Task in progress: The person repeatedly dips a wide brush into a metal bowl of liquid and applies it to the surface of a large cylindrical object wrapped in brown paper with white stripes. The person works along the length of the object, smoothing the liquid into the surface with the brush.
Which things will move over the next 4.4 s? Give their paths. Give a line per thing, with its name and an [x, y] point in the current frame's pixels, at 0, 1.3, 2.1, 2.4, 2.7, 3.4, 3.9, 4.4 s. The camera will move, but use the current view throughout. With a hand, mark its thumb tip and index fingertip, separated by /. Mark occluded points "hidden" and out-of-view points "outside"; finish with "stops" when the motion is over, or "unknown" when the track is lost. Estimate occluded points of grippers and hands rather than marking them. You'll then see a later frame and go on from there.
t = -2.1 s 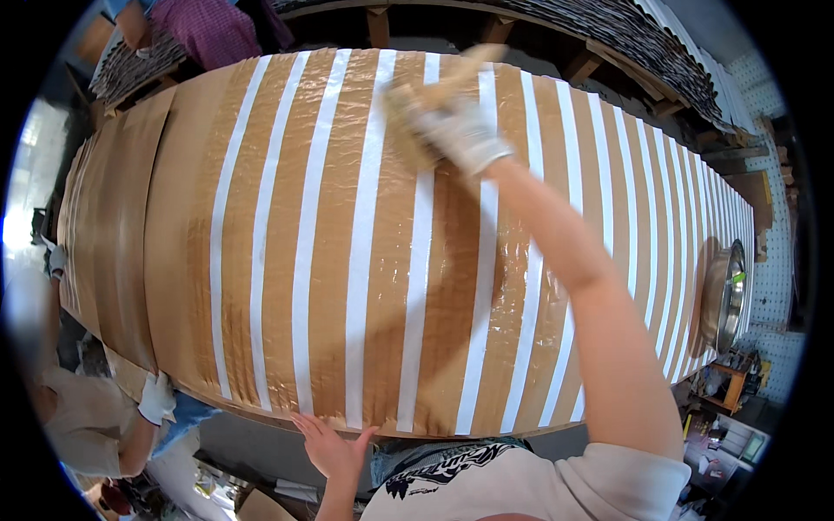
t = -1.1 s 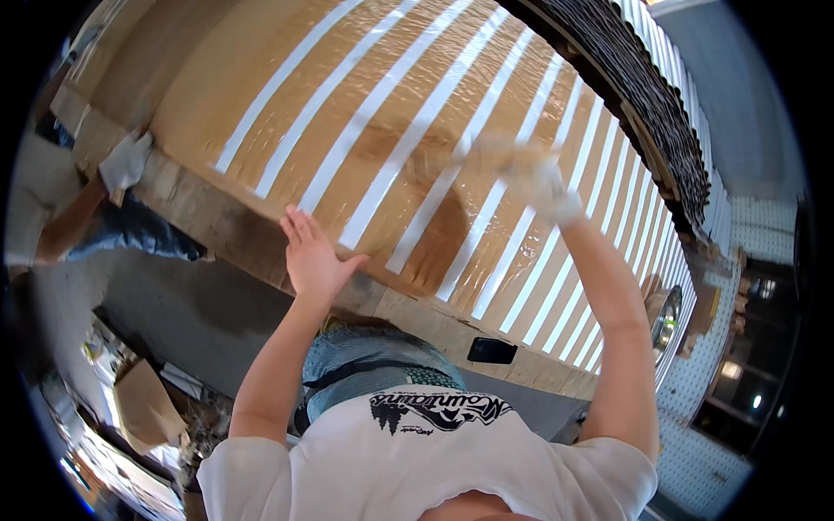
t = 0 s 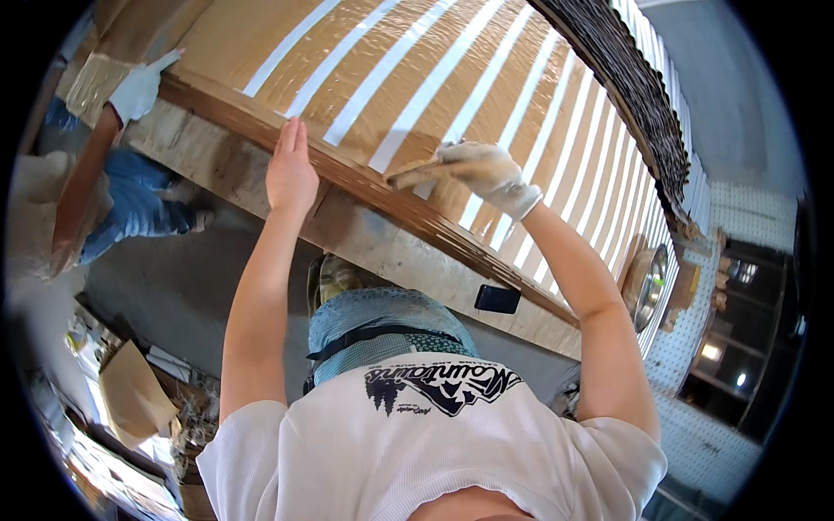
wide wooden-handled brush: [427, 171] [502, 439] [602, 381] [645, 343] [649, 301] [635, 280] [653, 278] [602, 228]
left hand: [298, 156]/[301, 122] [602, 506]/[610, 496] [669, 405]/[667, 406] [629, 354]/[636, 348] [595, 364]/[597, 359] [535, 422]/[540, 419] [482, 432]/[477, 449] [493, 366]/[489, 359]
right hand: [452, 171]/[440, 157] [500, 442]/[495, 442] [602, 384]/[598, 384] [650, 351]/[647, 346] [651, 306]/[650, 298] [643, 283]/[639, 280] [661, 283]/[654, 279] [612, 232]/[604, 222]

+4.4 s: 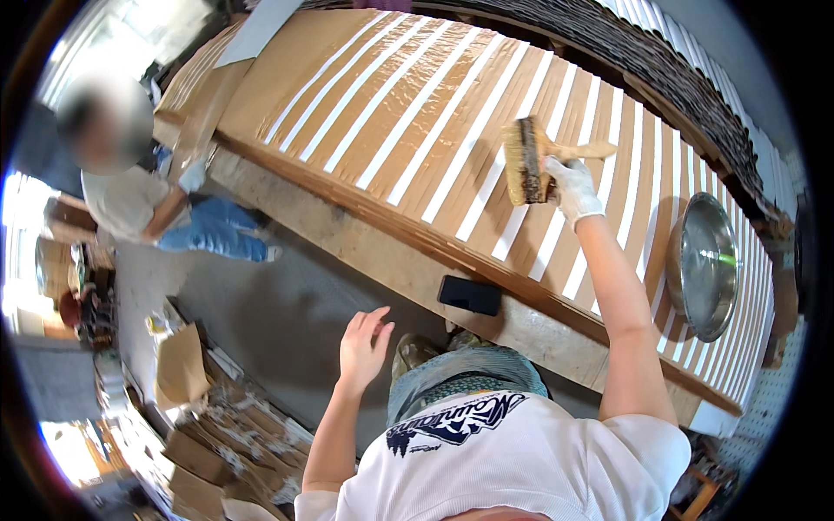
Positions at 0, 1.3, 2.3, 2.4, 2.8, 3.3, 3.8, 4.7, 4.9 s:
wide wooden-handled brush: [537, 158] [516, 41] [403, 199] [415, 188] [424, 223] [460, 224] [531, 86] [503, 178] [486, 221]
left hand: [389, 324]/[388, 316] [362, 242]/[391, 243] [358, 212]/[358, 191] [358, 212]/[359, 192] [364, 204]/[359, 191] [404, 217]/[367, 211] [389, 236]/[349, 210] [403, 229]/[370, 209] [405, 224]/[373, 203]
right hand: [547, 154]/[544, 153] [522, 48]/[534, 45] [417, 201]/[415, 190] [427, 193]/[427, 187] [436, 221]/[433, 214] [473, 225]/[477, 218] [539, 97]/[550, 90] [517, 179]/[520, 174] [504, 221]/[506, 214]

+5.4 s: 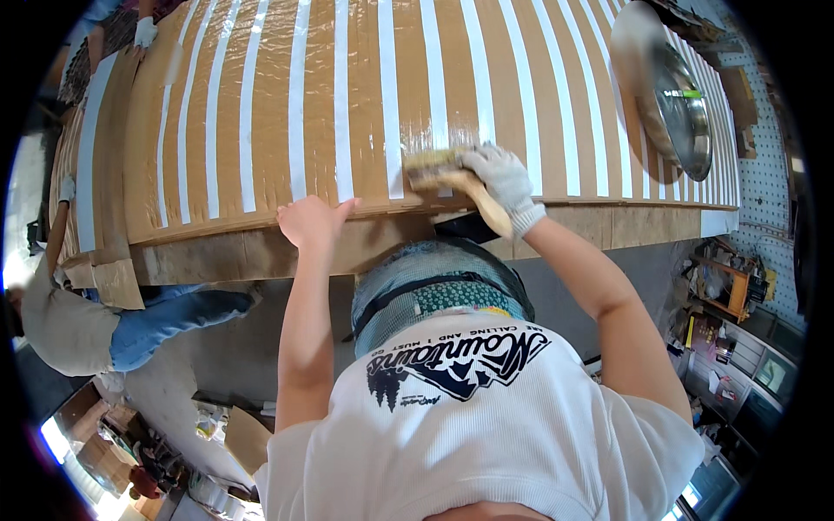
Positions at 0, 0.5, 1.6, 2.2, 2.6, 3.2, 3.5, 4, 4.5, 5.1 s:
wide wooden-handled brush: [446, 175] [459, 180] outside outside outside outside outside outside outside [267, 12]
left hand: [357, 203]/[315, 220] [355, 205]/[312, 219] [362, 231]/[303, 235] [364, 228]/[321, 233] [367, 225]/[317, 232] [370, 225]/[317, 232] [363, 228]/[299, 230] [373, 226]/[307, 230] [360, 223]/[296, 226] [368, 220]/[302, 219]
right hand: [462, 170]/[465, 157] [473, 180]/[476, 163] outside outside outside outside outside outside outside [271, 25]/[292, 9]

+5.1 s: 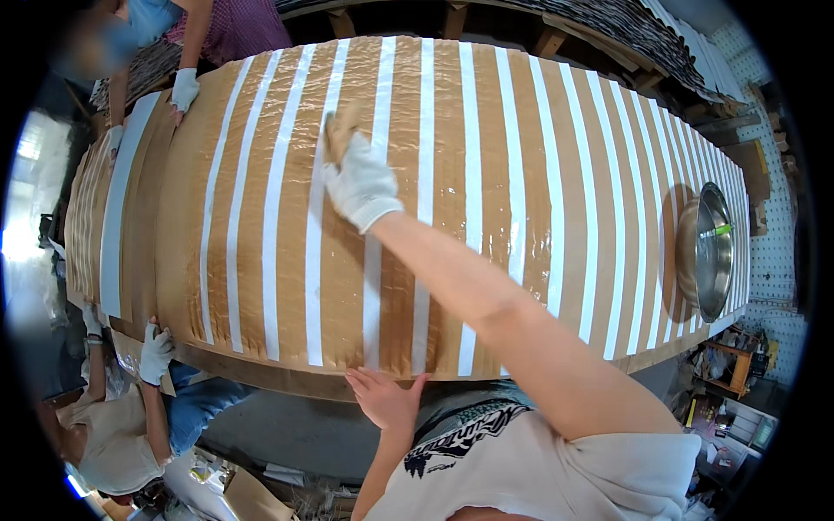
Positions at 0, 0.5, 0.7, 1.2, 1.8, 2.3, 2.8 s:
wide wooden-handled brush: [339, 137] [579, 190] [463, 189] [564, 250] [538, 300] [369, 314] [524, 304]
left hand: [426, 376]/[361, 368] [423, 369]/[357, 363] [422, 369]/[357, 361] [414, 385]/[366, 361] [368, 391]/[362, 369] [330, 379]/[321, 355] [331, 381]/[326, 360]
right hand: [345, 160]/[367, 137] [566, 183]/[578, 174] [452, 208]/[472, 198] [555, 249]/[569, 233] [525, 308]/[545, 303] [376, 335]/[394, 322] [513, 316]/[525, 313]

